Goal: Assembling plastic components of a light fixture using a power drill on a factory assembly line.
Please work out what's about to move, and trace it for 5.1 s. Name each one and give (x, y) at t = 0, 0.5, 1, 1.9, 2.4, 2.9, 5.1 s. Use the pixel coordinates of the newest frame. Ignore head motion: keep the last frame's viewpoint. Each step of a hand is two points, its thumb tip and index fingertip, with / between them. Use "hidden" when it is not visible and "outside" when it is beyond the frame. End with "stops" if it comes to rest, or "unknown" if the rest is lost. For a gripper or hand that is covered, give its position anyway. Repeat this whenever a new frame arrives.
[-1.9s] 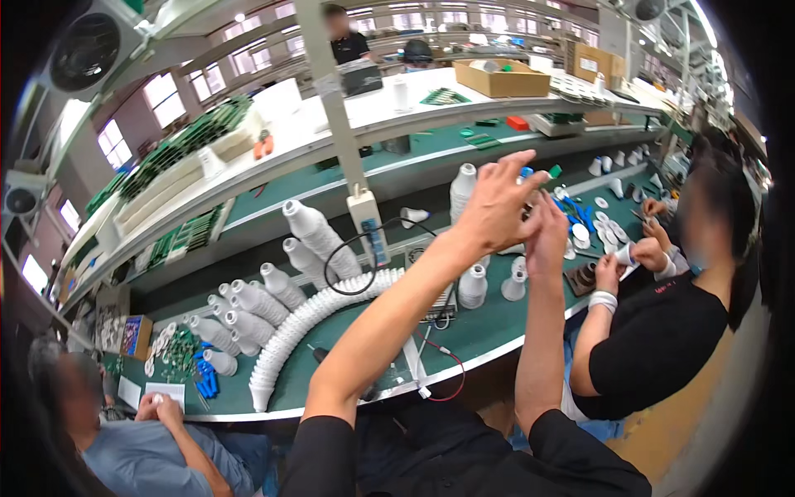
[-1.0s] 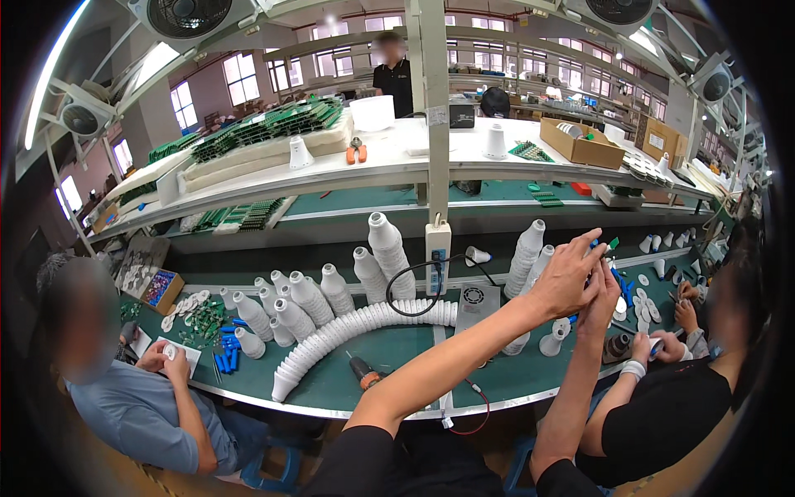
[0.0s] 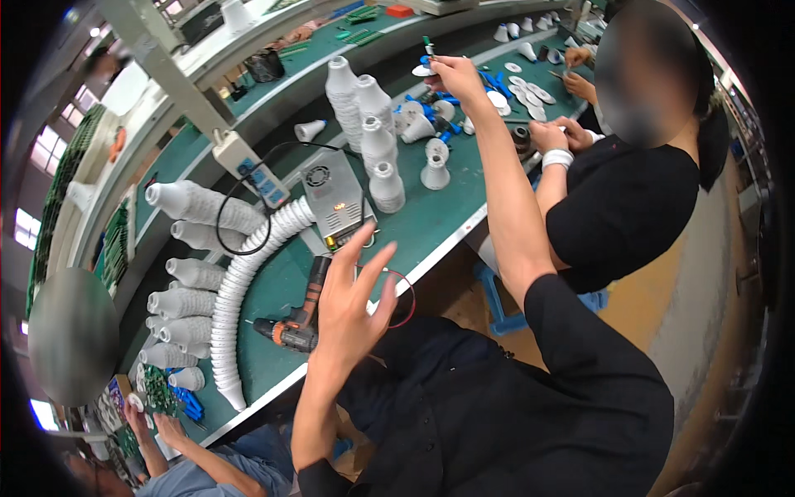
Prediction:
blue battery with green circuit board: (427, 55) (570, 47) hidden hidden hidden hidden hidden
left hand: (389, 281)/(394, 248) (343, 276)/(345, 262) (275, 322)/(268, 305) (267, 471)/(264, 468) (260, 435)/(256, 429) outside outside
right hand: (431, 64)/(425, 62) (577, 50)/(584, 43) (520, 84)/(522, 68) (333, 288)/(333, 286) (355, 254)/(358, 255) (321, 337)/(330, 325) (335, 395)/(344, 386)

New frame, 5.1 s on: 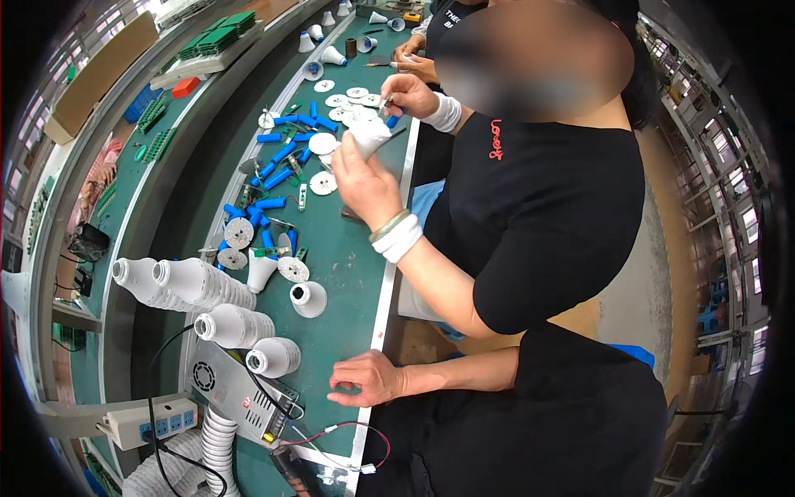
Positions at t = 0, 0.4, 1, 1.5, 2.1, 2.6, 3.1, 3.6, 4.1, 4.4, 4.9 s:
black and orange cordless drill: (296, 475) (296, 475) (296, 475) (296, 475) (296, 475) outside outside outside (393, 462) (410, 410) (385, 456)
left hand: outside outside outside outside outside outside outside outside outside outside/(292, 476) outside/(273, 456)

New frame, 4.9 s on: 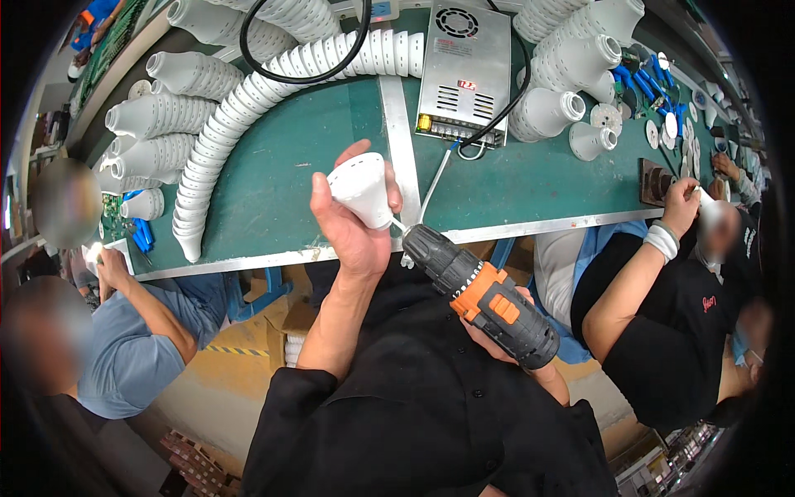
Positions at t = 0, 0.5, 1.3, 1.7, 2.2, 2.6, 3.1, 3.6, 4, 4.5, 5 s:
black and orange cordless drill: (487, 301) (472, 294) (395, 301) (459, 327) (448, 319) (449, 317) (451, 318) (456, 312) (416, 306) (416, 319) (442, 314)
white plastic lamp housing: (361, 189) (354, 212) (482, 251) (367, 221) (309, 241) (308, 241) (303, 254) (303, 247) (302, 264) (294, 267) (281, 271)
left hand: (312, 176)/(371, 143) (316, 189)/(361, 155) (279, 204)/(332, 161) (317, 191)/(378, 156) (289, 208)/(351, 173) (288, 206)/(350, 175) (284, 215)/(345, 180) (286, 216)/(347, 177) (284, 224)/(332, 196) (281, 235)/(324, 202) (275, 226)/(329, 188)
right hand: (466, 325)/(473, 312) (454, 313)/(456, 311) (425, 336)/(425, 318) (439, 348)/(443, 323) (430, 340)/(431, 315) (430, 339)/(430, 319) (430, 336)/(431, 316) (434, 340)/(430, 324) (417, 333)/(418, 317) (418, 342)/(418, 327) (426, 340)/(425, 323)

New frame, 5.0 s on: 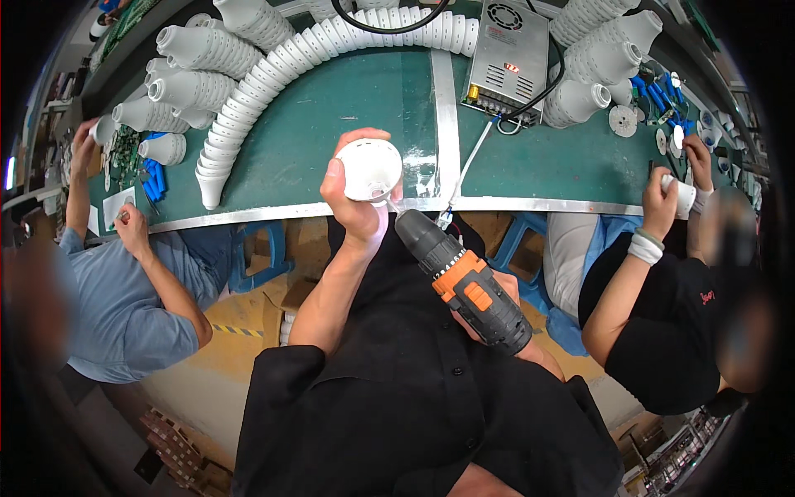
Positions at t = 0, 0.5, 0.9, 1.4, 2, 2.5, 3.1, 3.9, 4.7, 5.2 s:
black and orange cordless drill: (467, 286) (470, 285) (461, 282) (483, 268) (461, 287) (458, 287) (456, 292) stops
white plastic lamp housing: (369, 170) (368, 175) (356, 178) (374, 186) (358, 192) (361, 200) (355, 203) (341, 200) (341, 195) (336, 196)
left hand: (330, 159)/(385, 136) (330, 163)/(386, 140) (317, 168)/(375, 140) (338, 178)/(387, 155) (317, 183)/(373, 154) (322, 193)/(374, 162) (314, 195)/(368, 164) (305, 194)/(357, 162) (301, 187)/(356, 156) (295, 189)/(351, 156)
right hand: (454, 306)/(458, 286) (457, 300)/(459, 286) (448, 301)/(450, 286) (464, 293)/(467, 285) (449, 304)/(449, 290) (448, 305)/(447, 292) stops

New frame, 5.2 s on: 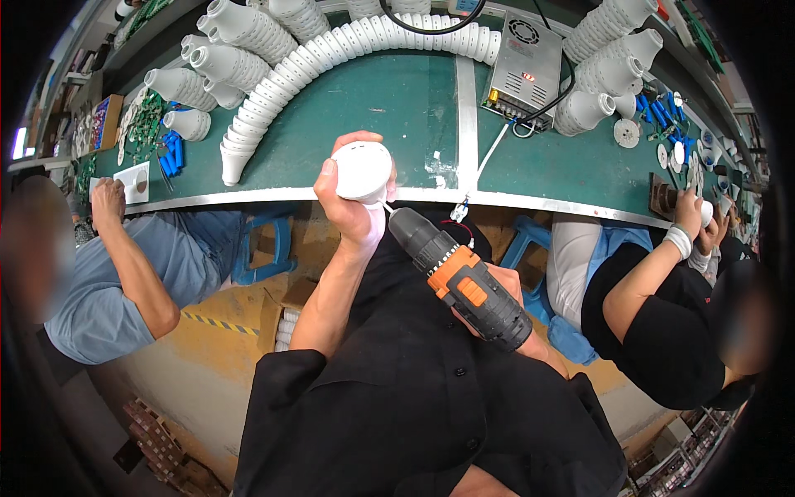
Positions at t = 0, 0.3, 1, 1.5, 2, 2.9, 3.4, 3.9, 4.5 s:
black and orange cordless drill: (462, 280) (461, 279) (460, 281) (462, 274) (462, 278) (543, 245) (566, 222) (544, 244) (533, 247)
white plastic lamp housing: (363, 173) (365, 173) (361, 177) (375, 177) (364, 174) (293, 176) (175, 118) (186, 115) (188, 124)
left hand: (326, 160)/(379, 138) (328, 160)/(381, 138) (325, 164)/(378, 142) (337, 166)/(388, 144) (323, 159)/(377, 139) (312, 177)/(300, 140) (180, 142)/(166, 129) (186, 135)/(174, 119) (200, 127)/(176, 123)
right hand: (454, 304)/(457, 283) (454, 303)/(458, 281) (452, 305)/(455, 284) (451, 295)/(453, 278) (454, 298)/(459, 284) (514, 287)/(509, 238) (536, 256)/(515, 203) (512, 273)/(495, 237) (503, 280)/(489, 243)

